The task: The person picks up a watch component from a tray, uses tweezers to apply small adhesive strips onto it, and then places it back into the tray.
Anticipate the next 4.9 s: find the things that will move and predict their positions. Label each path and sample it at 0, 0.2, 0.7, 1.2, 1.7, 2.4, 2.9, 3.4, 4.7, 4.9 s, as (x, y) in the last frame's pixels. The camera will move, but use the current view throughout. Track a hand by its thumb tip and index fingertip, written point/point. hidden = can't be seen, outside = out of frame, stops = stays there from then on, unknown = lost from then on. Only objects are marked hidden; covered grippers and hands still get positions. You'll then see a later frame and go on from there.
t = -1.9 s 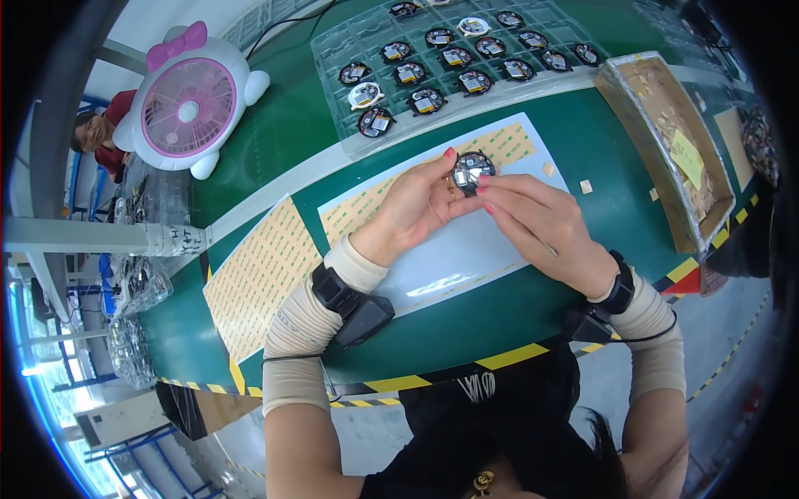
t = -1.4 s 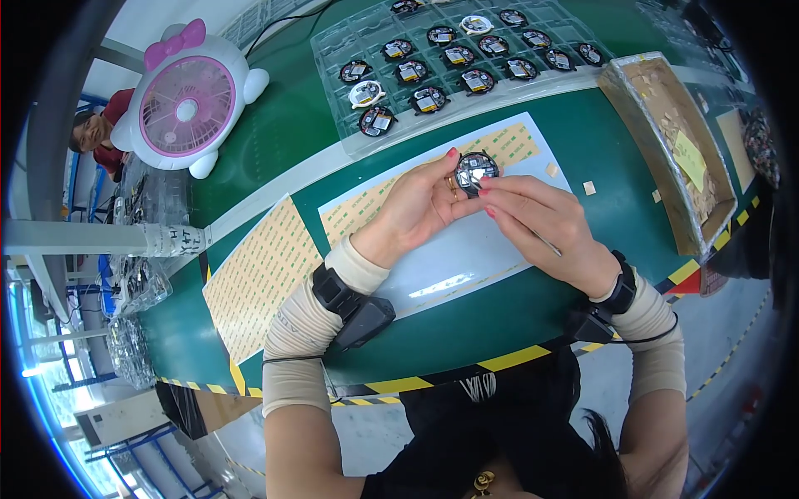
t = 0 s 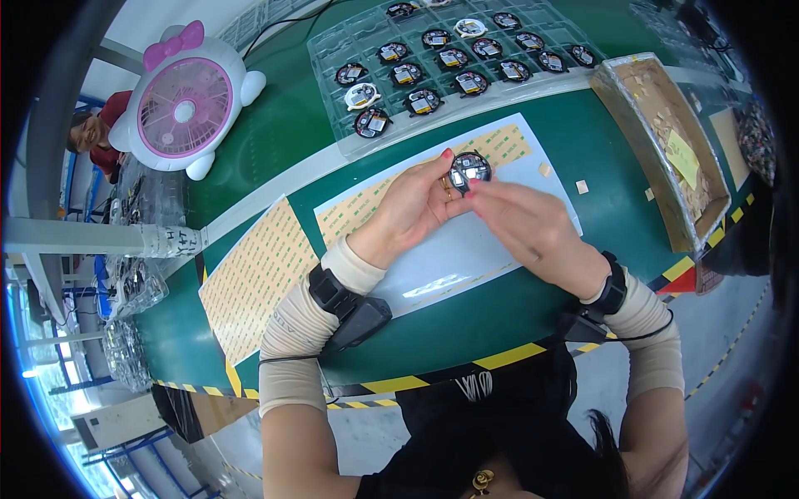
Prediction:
round black watch case: (469, 172) (472, 173) (469, 168) (466, 163) (474, 164) (476, 160) (464, 160) (463, 157) (477, 168) (478, 168)
metal tweezers with yellow end: (522, 243) (509, 269) (521, 252) (535, 224) (497, 223) (481, 223) (504, 204) (531, 180) (488, 232) (486, 231)
right hand: (495, 216)/(479, 199) (492, 229)/(472, 214) (491, 224)/(482, 207) (509, 202)/(499, 184) (502, 200)/(477, 168) (480, 198)/(472, 169) (538, 156)/(529, 132) (532, 176)/(516, 164) (490, 202)/(474, 175) (490, 201)/(474, 174)

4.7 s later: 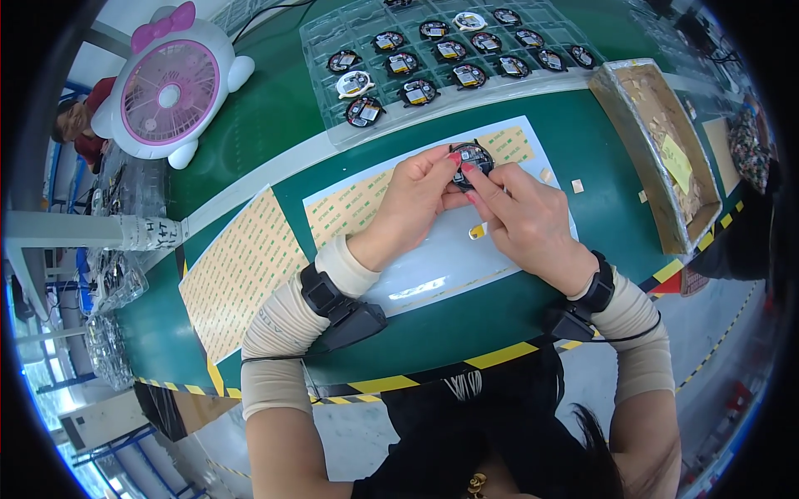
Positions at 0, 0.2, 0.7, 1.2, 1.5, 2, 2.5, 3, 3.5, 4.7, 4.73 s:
round black watch case: (472, 163) (474, 163) (478, 169) (472, 162) (462, 163) (468, 160) (479, 164) (476, 167) (487, 171) (492, 186) (492, 184)
metal tweezers with yellow end: (482, 230) (480, 228) (475, 236) (480, 236) (486, 229) (496, 217) (506, 204) (524, 206) hidden hidden hidden
left hand: (452, 153)/(477, 152) (452, 155)/(477, 157) (456, 162)/(480, 161) (454, 156)/(479, 158) (446, 151)/(475, 151) (449, 149)/(477, 145) (453, 152)/(484, 150) (464, 160)/(488, 149) (466, 164)/(487, 151) (472, 180)/(492, 158) (471, 180)/(492, 157)
right hand: (485, 199)/(471, 170) (485, 198)/(471, 169) (484, 206)/(471, 177) (484, 201)/(472, 176) (520, 179)/(513, 152) (556, 159)/(540, 147) (487, 189)/(481, 166) (496, 169)/(497, 146) (498, 173)/(492, 136) (492, 181)/(485, 163) (492, 181)/(486, 163)

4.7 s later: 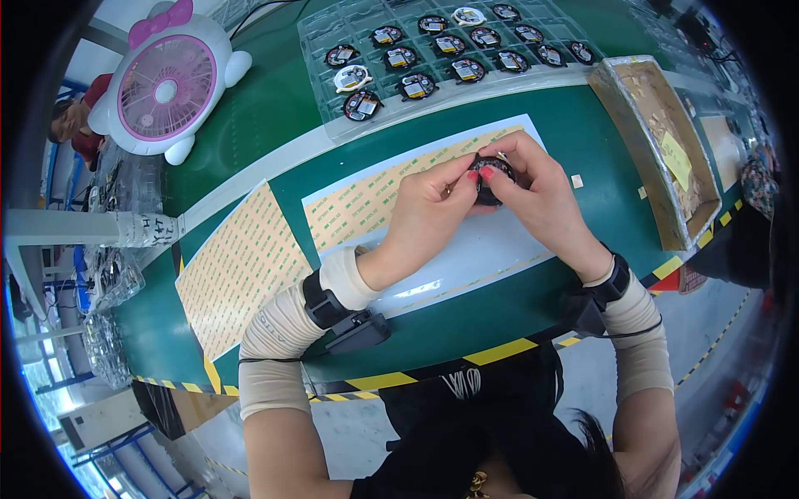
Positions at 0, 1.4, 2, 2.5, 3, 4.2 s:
round black watch case: (492, 178) (484, 173) (452, 148) (446, 135) (451, 141) (453, 156)
metal tweezers with yellow end: hidden hidden (600, 153) (516, 170) (531, 148) (533, 181)
small tan adhesive strip: hidden hidden hidden (451, 189) (454, 145) (457, 162)
left hand: (471, 174)/(491, 151) (467, 165)/(487, 157) (440, 139)/(457, 137) (416, 122)/(444, 127) (429, 125)/(456, 134) (450, 149)/(463, 138)
right hand: (492, 175)/(486, 157) (491, 169)/(492, 144) (602, 108)/(561, 105) (511, 164)/(502, 160) (529, 138)/(514, 130) (523, 179)/(516, 170)

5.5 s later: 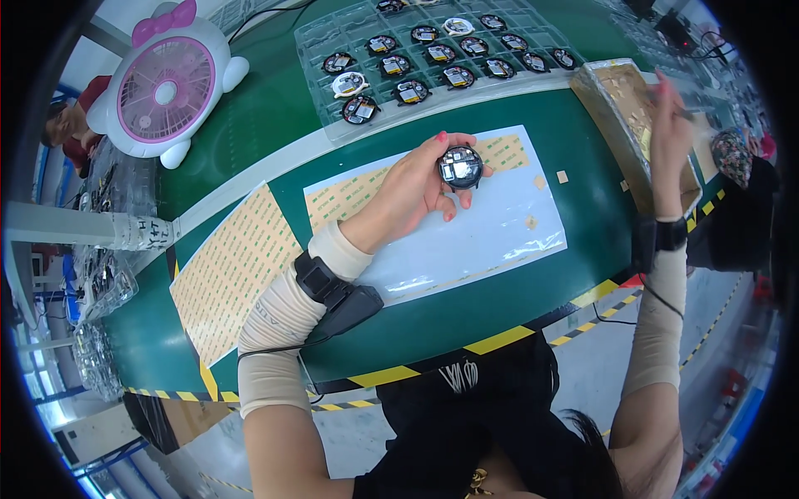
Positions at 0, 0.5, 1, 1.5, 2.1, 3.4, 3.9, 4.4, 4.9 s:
round black watch case: (461, 167) (459, 161) (456, 154) (376, 142) (237, 225) (219, 249) (204, 232) (238, 192) (241, 172)
metal tweezers with yellow end: hidden (516, 124) hidden hidden hidden (333, 128) (233, 209) (267, 176) (261, 151)
left hand: (439, 131)/(475, 143) (432, 127)/(471, 134) (424, 117)/(468, 129) (321, 108)/(389, 110) (194, 221)/(238, 196) (179, 250)/(220, 219) (213, 240)/(190, 191) (87, 258)/(85, 244) (113, 162)/(117, 149)
right hand: (662, 91)/(655, 75) (512, 126)/(494, 106) (507, 144)/(493, 127) (502, 143)/(492, 128) (475, 131)/(461, 116) (338, 121)/(312, 116) (211, 228)/(221, 236) (243, 184)/(257, 194) (243, 162)/(256, 171)

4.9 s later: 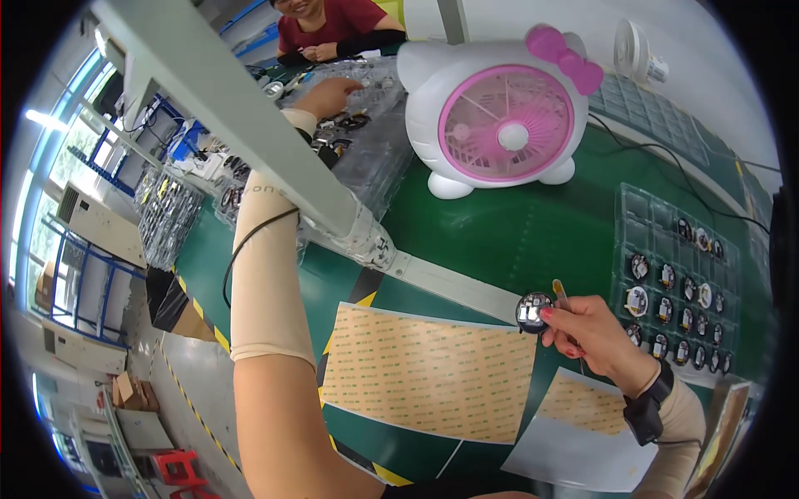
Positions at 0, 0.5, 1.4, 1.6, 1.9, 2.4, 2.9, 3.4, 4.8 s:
round black watch case: (534, 313) (529, 282) (463, 269) (440, 287) (461, 290) (470, 295) (306, 270) (324, 93) hidden
metal tweezers with yellow end: (569, 322) (561, 300) (511, 296) (482, 315) (495, 321) (507, 326) (549, 370) (624, 386) (631, 389)
small silver battery with yellow edge: hidden hidden (295, 227) (389, 278) (441, 295) (464, 300) (315, 268) hidden hidden
left hand: (346, 96)/(359, 87) (354, 98)/(352, 96) (289, 231)/(302, 223) (379, 285)/(389, 275) (423, 298)/(431, 288) (455, 303)/(457, 291) (310, 274)/(310, 250) (314, 98)/(313, 86) (222, 178)/(219, 171)
right hand: (545, 309)/(550, 329) (538, 278)/(543, 300) (482, 275)/(481, 291) (455, 299)/(451, 309) (471, 299)/(465, 306) (481, 307)/(475, 316) (527, 357)/(512, 357) (609, 375)/(595, 378) (624, 367)/(612, 370)

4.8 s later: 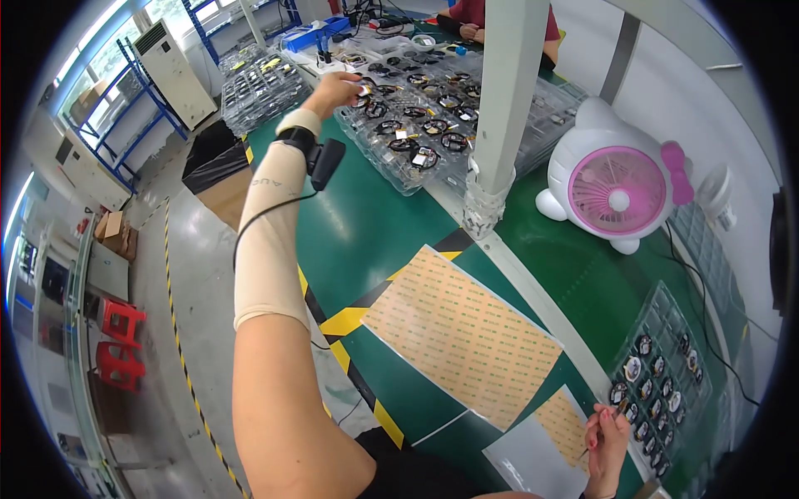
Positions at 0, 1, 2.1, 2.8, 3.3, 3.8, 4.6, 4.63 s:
metal tweezers with yellow end: (603, 430) (604, 453) hidden hidden hidden hidden hidden hidden
small silver battery: hidden hidden hidden hidden (375, 88) (384, 105) (379, 99) (371, 100)
left hand: (362, 86)/(361, 79) (370, 159)/(375, 154) (387, 246)/(395, 236) (399, 96)/(401, 92) (359, 81)/(372, 78) (368, 102)/(382, 97) (371, 99)/(381, 89) (367, 98)/(380, 88)
right hand: (606, 410)/(596, 408) (608, 436)/(599, 433) (529, 472)/(536, 460) (520, 477)/(531, 464) stops

